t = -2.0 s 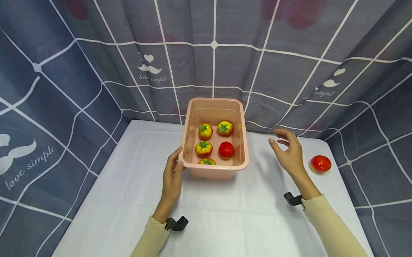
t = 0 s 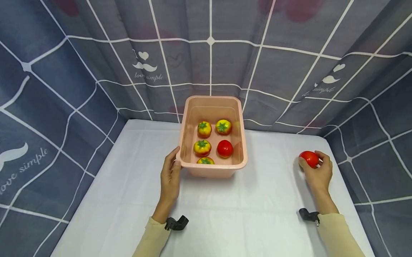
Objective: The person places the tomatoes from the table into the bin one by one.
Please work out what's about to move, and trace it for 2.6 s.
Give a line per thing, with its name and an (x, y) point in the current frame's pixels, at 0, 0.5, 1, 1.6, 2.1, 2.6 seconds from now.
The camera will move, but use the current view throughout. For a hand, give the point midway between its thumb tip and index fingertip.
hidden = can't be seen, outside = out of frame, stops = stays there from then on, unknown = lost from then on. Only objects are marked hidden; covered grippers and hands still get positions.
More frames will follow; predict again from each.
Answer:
red tomato: (309, 159) (286, 156) (268, 153) (258, 144) (257, 129) (234, 124)
right hand: (312, 156) (288, 152) (269, 149) (262, 140) (261, 125) (232, 122)

